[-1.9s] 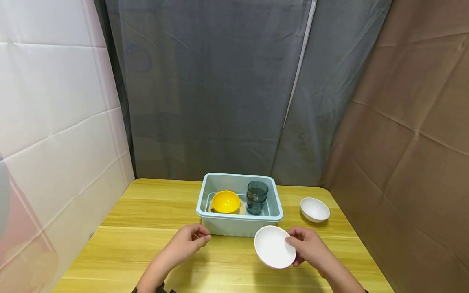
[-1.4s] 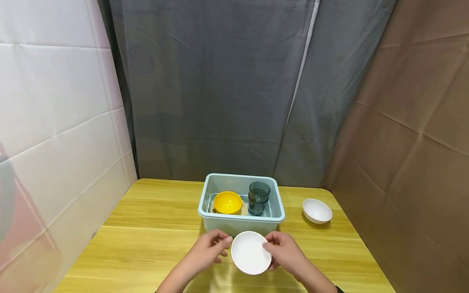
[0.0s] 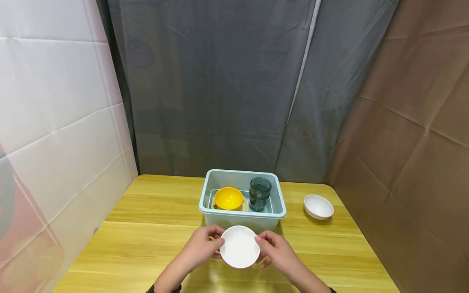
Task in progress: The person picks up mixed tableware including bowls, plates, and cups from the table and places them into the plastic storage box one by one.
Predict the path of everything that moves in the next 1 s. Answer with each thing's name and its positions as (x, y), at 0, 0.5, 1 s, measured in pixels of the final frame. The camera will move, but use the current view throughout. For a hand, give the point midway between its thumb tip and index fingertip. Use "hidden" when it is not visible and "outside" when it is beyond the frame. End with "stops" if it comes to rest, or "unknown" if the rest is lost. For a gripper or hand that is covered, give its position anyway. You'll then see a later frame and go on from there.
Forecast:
small white bowl: (240, 247) (232, 230) (228, 193)
left hand: (232, 240) (225, 221) (220, 189)
right hand: (260, 240) (278, 245) (283, 249)

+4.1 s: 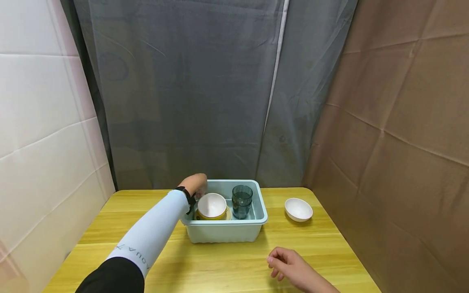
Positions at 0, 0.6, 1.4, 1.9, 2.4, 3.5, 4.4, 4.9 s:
small white bowl: (298, 210) (298, 210) (298, 210) (298, 210) (298, 210) (298, 211) (299, 227) (286, 241)
right hand: (274, 261) (273, 253) (273, 251) (274, 250) (309, 221) (317, 210) (316, 220) (303, 233)

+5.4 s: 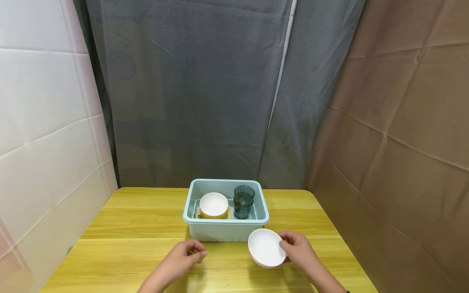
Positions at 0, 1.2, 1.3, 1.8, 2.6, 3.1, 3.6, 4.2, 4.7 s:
small white bowl: (267, 248) (226, 252) (226, 252) (223, 253) (212, 226) (214, 197) (215, 193) (216, 200) (214, 202)
left hand: (211, 253) (219, 249) (219, 249) (216, 249) (206, 219) (209, 191) (211, 187) (208, 194) (208, 194)
right hand: (282, 240) (245, 246) (245, 246) (242, 248) (260, 256) (262, 259) (262, 260) (264, 264) (264, 268)

